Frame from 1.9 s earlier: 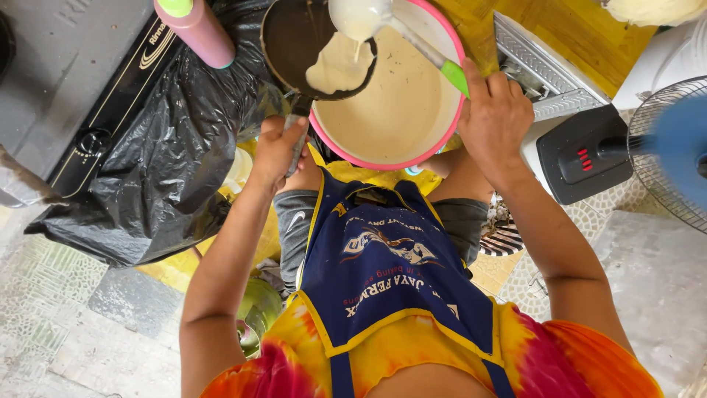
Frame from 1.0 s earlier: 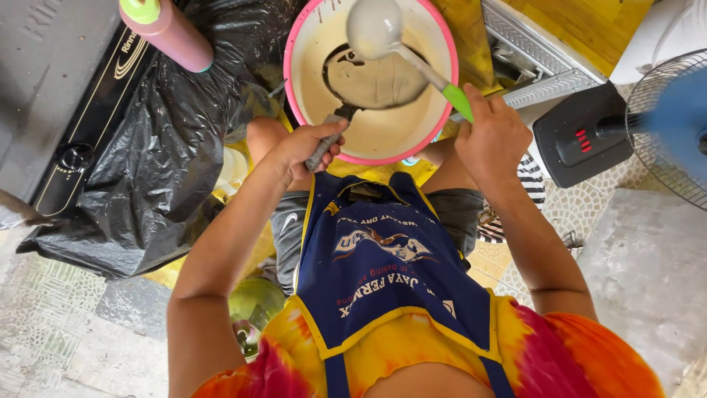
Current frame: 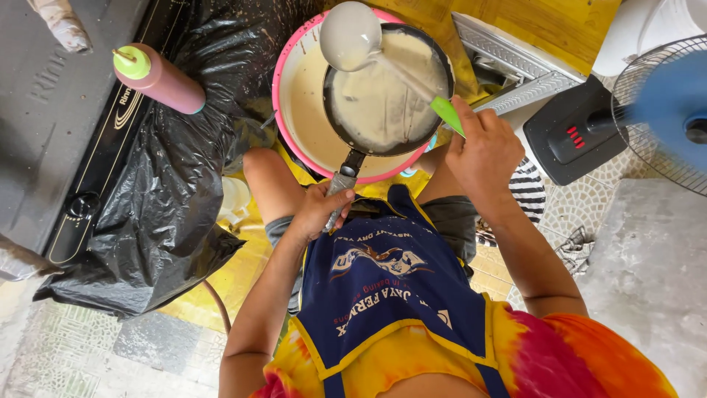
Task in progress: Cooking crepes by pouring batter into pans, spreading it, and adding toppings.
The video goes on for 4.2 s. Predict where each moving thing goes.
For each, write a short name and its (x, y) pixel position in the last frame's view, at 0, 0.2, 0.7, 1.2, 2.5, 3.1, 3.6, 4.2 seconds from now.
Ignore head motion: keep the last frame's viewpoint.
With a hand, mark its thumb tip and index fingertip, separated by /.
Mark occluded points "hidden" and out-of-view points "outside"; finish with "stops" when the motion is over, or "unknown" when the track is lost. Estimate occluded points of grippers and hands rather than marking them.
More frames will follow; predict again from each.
black frying pan with wrapped handle: (387, 91) (381, 92) (347, 100) (360, 111) outside outside outside outside
black frying pan with wrapped handle: (61, 22) (61, 22) (61, 22) hidden outside outside outside outside
ladle with green handle: (392, 69) (413, 56) (433, 78) (411, 153) (426, 165) stops
left hand: (354, 190)/(350, 198) (351, 189)/(348, 197) (323, 184)/(302, 190) (311, 173)/(304, 173) (202, 18)/(221, 44) outside (197, 11)/(246, 5) (398, 76)/(386, 51)
right hand: (462, 129)/(457, 100) (472, 129)/(470, 100) (476, 134)/(481, 114) (434, 167)/(426, 157) outside (477, 40)/(444, 32) outside outside

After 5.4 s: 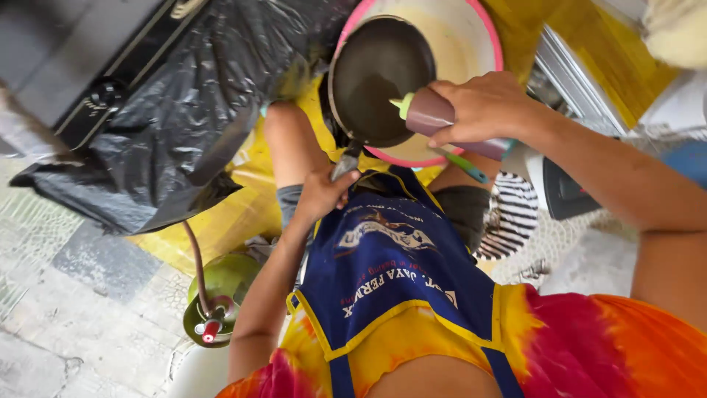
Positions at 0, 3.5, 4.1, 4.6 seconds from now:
chocolate squeeze bottle with green cap: (455, 123) outside stops
pink-rimmed batter bowl: (422, 75) (422, 75) (404, 63) (420, 62)
left hand: (357, 174)/(343, 190) outside (296, 217)/(274, 214) (222, 338)/(210, 353)
right hand: (427, 141)/(432, 82) outside (472, 31)/(466, 15) (317, 175)/(302, 165)

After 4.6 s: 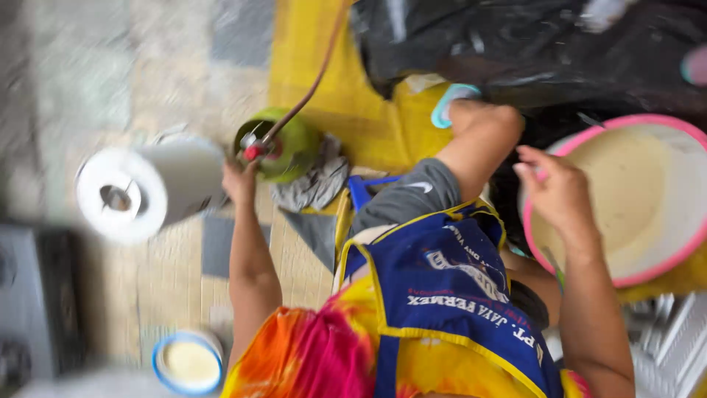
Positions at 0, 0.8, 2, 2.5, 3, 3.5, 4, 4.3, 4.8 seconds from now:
black frying pan with wrapped handle: hidden hidden outside (647, 174) (665, 154) (676, 158) (639, 229) (650, 238) (647, 202)
ladle with green handle: (556, 271) (556, 271) (641, 273) (681, 290) outside outside outside outside outside
left hand: (258, 160)/(235, 156) (269, 138)/(254, 135) (611, 55)/(593, 64) (593, 189)/(568, 182) (620, 183)/(594, 183) (603, 211)/(587, 211) (614, 232)/(587, 224) (589, 237)/(568, 225) (584, 207)/(571, 183)
right hand: (521, 168)/(522, 148) (505, 183)/(506, 170) (653, 319)/(653, 318) (675, 366)/(704, 349) outside outside (675, 340)/(699, 336) (665, 354)/(699, 352) (661, 345)/(683, 348)

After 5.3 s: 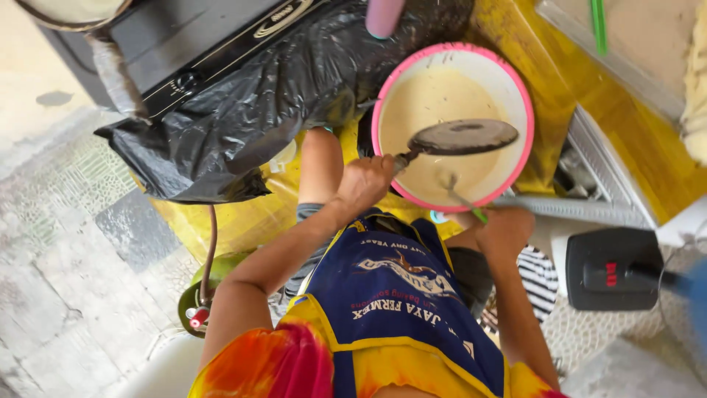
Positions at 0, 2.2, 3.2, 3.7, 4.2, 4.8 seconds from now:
black frying pan with wrapped handle: hidden outside outside (225, 33) (361, 109) (456, 148)
black frying pan with wrapped handle: (463, 137) outside outside hidden hidden hidden
ladle with green handle: (464, 201) (474, 219) stops
chocolate squeeze bottle with green cap: (384, 15) (384, 15) (384, 15) (384, 15) (470, 59) (524, 180)
right hand: (478, 215)/(486, 215) (699, 156)/outside (669, 75)/(665, 67) (360, 82)/(389, 65) (447, 51)/(465, 26) (494, 191)/(522, 158)

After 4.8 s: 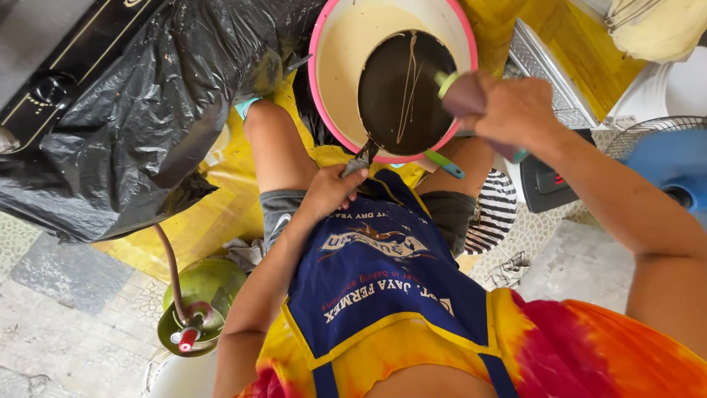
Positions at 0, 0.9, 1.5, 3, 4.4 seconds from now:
black frying pan with wrapped handle: (407, 93) (87, 13) (393, 93) (355, 23) (438, 67)
ladle with green handle: (442, 161) (449, 137) (454, 120) (428, 56) (480, 79)
chocolate squeeze bottle with green cap: (482, 113) (321, 35) outside stops
left hand: (367, 171)/(358, 184) (243, 215)/(249, 232) (332, 163)/(314, 177) (349, 132)/(347, 144) (351, 149)/(331, 155)
right hand: (456, 132)/(476, 90) (265, 44)/outside (484, 135)/(485, 136) (513, 126)/(506, 104) (505, 143)/(522, 126)

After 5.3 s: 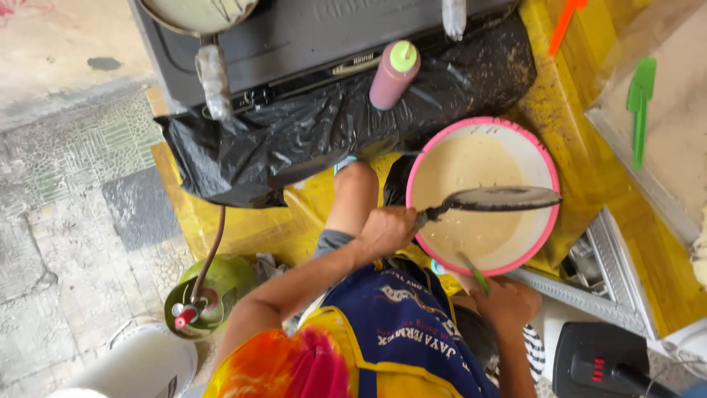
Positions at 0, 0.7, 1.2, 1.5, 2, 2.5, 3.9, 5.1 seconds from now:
black frying pan with wrapped handle: (500, 199) (546, 15) outside outside outside outside hidden hidden
black frying pan with wrapped handle: (454, 17) outside (679, 95) outside outside (661, 116) (509, 236) (339, 99)
ladle with green handle: (475, 274) (487, 285) (487, 285) (487, 285) (487, 285) (487, 285) (487, 285) hidden
chocolate squeeze bottle with green cap: (394, 75) (394, 75) (394, 75) (394, 75) (394, 75) (394, 75) (567, 254) (425, 67)
chocolate-striped crepe: hidden hidden (702, 82) outside outside outside hidden hidden
left hand: (420, 224)/(408, 220) (473, 124)/(461, 141) outside/(459, 6) (460, 33)/(495, 42) (457, 177)/(473, 200) (569, 240)/(567, 196) (447, 276)/(430, 278) (332, 232)/(322, 246)
right hand: (474, 278)/(482, 275) outside (675, 228)/(638, 196) (701, 304)/(693, 284) outside (633, 222)/(604, 220) (543, 271)/(575, 246) (411, 77)/(447, 56)

